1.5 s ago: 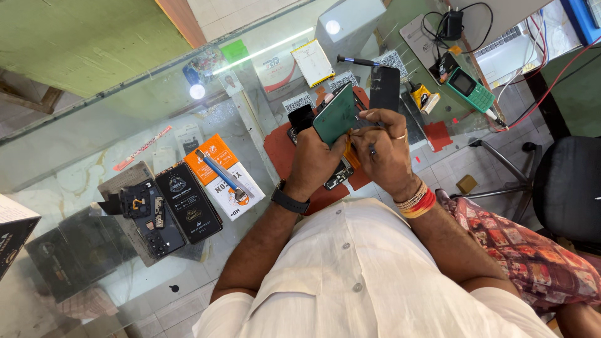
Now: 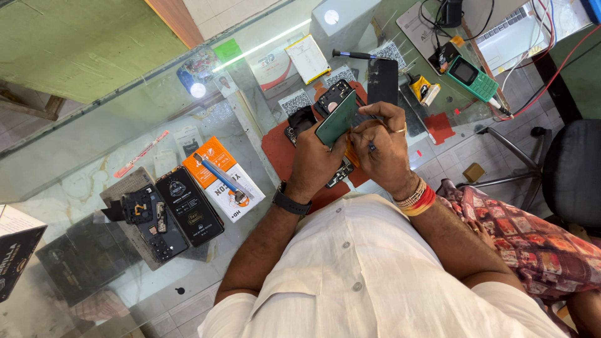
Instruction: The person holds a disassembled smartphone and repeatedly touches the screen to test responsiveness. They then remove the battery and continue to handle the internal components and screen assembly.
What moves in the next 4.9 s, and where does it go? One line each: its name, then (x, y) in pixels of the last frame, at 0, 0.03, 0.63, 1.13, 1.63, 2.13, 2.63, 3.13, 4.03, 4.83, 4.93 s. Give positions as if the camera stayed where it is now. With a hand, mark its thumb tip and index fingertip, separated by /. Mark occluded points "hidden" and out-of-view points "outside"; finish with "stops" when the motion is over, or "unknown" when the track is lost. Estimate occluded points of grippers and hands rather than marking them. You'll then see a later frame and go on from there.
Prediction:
teal phone screen assembly with flex cable: (336, 119) (336, 119) (303, 109) (298, 106) (307, 106) (309, 107) (309, 104) (313, 104) stops
left hand: (346, 135)/(348, 127) (346, 134)/(347, 127) (333, 129)/(336, 114) (323, 126)/(330, 102) (319, 118)/(334, 101) (323, 118)/(338, 102) (324, 119)/(341, 102) (327, 121)/(346, 105) stops
right hand: (354, 130)/(367, 139) (353, 130)/(366, 138) (429, 130)/(439, 128) (448, 131)/(459, 120) (337, 152)/(338, 145) (337, 148)/(332, 144) (338, 149)/(334, 147) (339, 150)/(336, 146) (341, 150)/(338, 144) stops

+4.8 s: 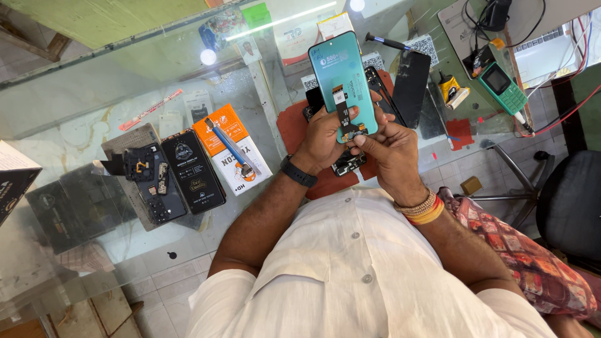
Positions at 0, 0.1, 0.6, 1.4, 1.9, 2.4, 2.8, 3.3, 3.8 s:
teal phone screen assembly with flex cable: (343, 86) (343, 87) (344, 86) (347, 86) (362, 73) (358, 72) (365, 83) (266, 137) (189, 166)
left hand: (354, 106)/(376, 94) (355, 106)/(375, 94) (348, 98)/(377, 96) (321, 86)/(379, 100) (370, 124)/(365, 88) (364, 118)/(366, 105) (363, 123)/(364, 113) (275, 162)/(271, 150) (202, 183)/(199, 182)
right hand: (359, 138)/(357, 129) (360, 139)/(358, 129) (360, 137)/(358, 126) (358, 132)/(356, 123) (374, 121)/(368, 123) (395, 110)/(373, 126) (367, 139)/(364, 134) (301, 172)/(303, 166) (234, 147)/(247, 138)

